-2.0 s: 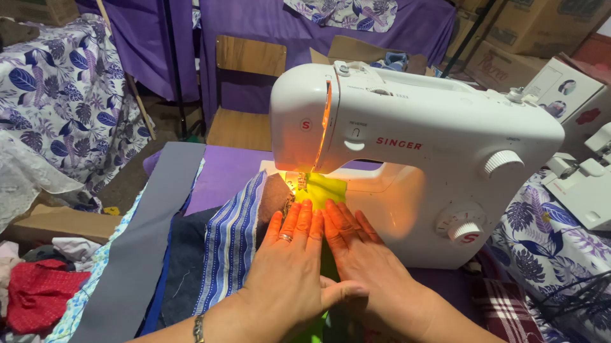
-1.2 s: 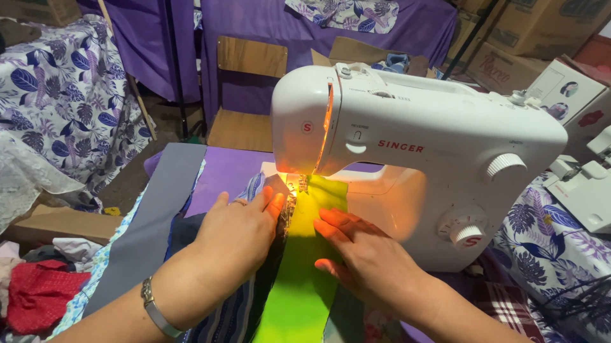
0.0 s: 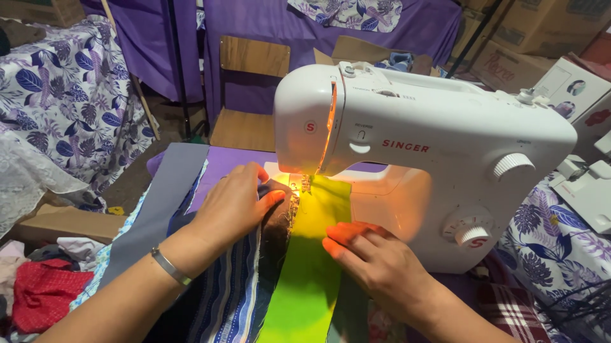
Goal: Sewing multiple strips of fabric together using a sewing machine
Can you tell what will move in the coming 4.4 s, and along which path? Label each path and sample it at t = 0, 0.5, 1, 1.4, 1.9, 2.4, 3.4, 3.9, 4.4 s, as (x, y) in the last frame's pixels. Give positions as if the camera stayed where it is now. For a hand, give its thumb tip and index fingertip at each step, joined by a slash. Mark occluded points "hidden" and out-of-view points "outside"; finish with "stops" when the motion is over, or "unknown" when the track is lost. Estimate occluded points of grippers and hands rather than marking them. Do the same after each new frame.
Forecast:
patchwork panel with blue striped, navy and floral strips: (239, 262) (237, 260) (236, 260) (236, 259) (235, 264) (234, 264) (234, 277) stops
left hand: (281, 196)/(261, 182) (266, 186)/(263, 176) (252, 183)/(266, 180) (251, 182)/(253, 170) (236, 206)/(230, 209) (231, 207)/(229, 208) (292, 233)/(291, 203) (290, 233)/(293, 211) (300, 236)/(308, 213)
right hand: (346, 254)/(327, 244) (340, 251)/(333, 247) (338, 249)/(334, 248) (338, 249)/(336, 247) (336, 238)/(335, 228) (336, 239)/(335, 228) (342, 163)/(337, 161) (341, 164)/(343, 161) (331, 175)/(343, 171)

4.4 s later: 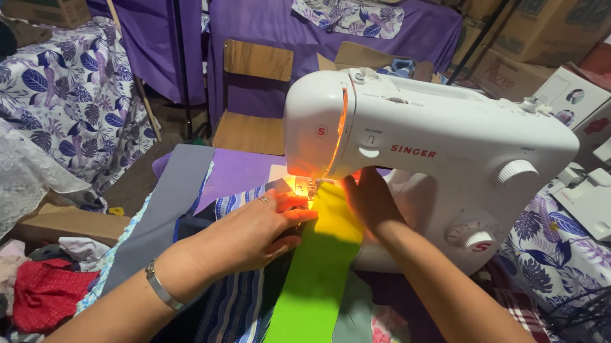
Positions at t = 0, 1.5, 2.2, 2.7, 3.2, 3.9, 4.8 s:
lime green fabric strip: (320, 261) (324, 266) (317, 313) (318, 302) (325, 268) stops
left hand: (307, 239)/(315, 216) (309, 220)/(303, 207) (293, 211)/(301, 205) (294, 213)/(299, 204) (302, 212)/(296, 207) (305, 211)/(292, 209) (309, 222)/(298, 219)
right hand: (337, 180)/(348, 176) (345, 204)/(355, 188) (419, 332)/(400, 327) (394, 253)/(385, 248) (342, 201)/(346, 189) (330, 205)/(336, 195) (331, 201)/(338, 193)

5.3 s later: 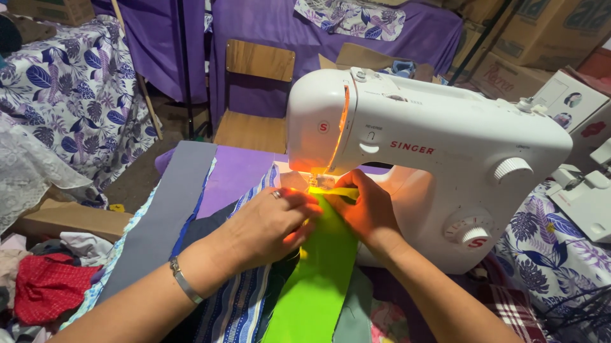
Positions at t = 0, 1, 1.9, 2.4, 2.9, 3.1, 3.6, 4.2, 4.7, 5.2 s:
left hand: (318, 221)/(316, 215) (309, 229)/(309, 217) (308, 226)/(308, 214) (307, 229)/(308, 214) (307, 228)/(310, 212) (305, 229)/(309, 215) (303, 239)/(315, 221) (306, 240)/(312, 222) (304, 240)/(309, 228) (301, 238)/(307, 229)
right hand: (328, 198)/(339, 190) (334, 318)/(351, 304) outside/(306, 327) outside/(318, 316) unknown

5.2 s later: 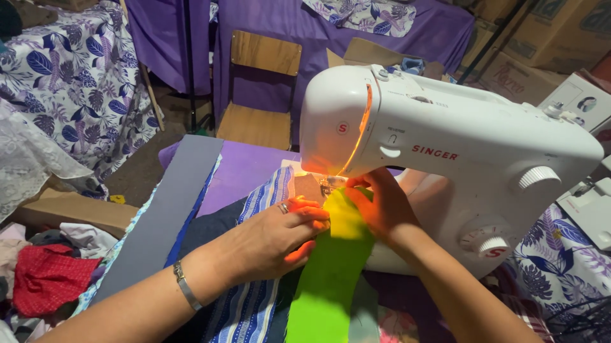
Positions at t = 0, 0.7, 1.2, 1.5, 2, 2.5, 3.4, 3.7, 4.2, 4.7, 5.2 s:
left hand: (313, 243)/(319, 234) (312, 244)/(326, 230) (313, 243)/(321, 232) (315, 244)/(319, 234) (323, 246)/(320, 230) (332, 228)/(320, 226) (332, 228)/(320, 222) (331, 229)/(321, 219) (332, 229)/(321, 220) (328, 229)/(321, 216) (323, 234)/(325, 220)
right hand: (347, 193)/(352, 188) (354, 196)/(357, 192) (340, 190)/(347, 190) (338, 180)/(348, 183) (349, 190)/(362, 185) (345, 198)/(344, 186) (362, 175)/(365, 180) (363, 179)/(366, 179) (377, 226)/(383, 221) (354, 180)/(363, 176) (345, 178)/(352, 181)

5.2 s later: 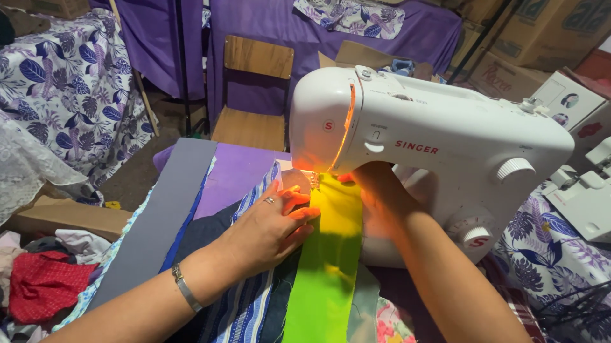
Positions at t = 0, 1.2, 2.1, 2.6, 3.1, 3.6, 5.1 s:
right hand: (336, 176)/(343, 179) (529, 149)/(522, 148) (536, 140)/(521, 124) (533, 151)/(520, 128) (515, 182)/(518, 161) (518, 177)/(505, 162) (493, 244)/(478, 246)

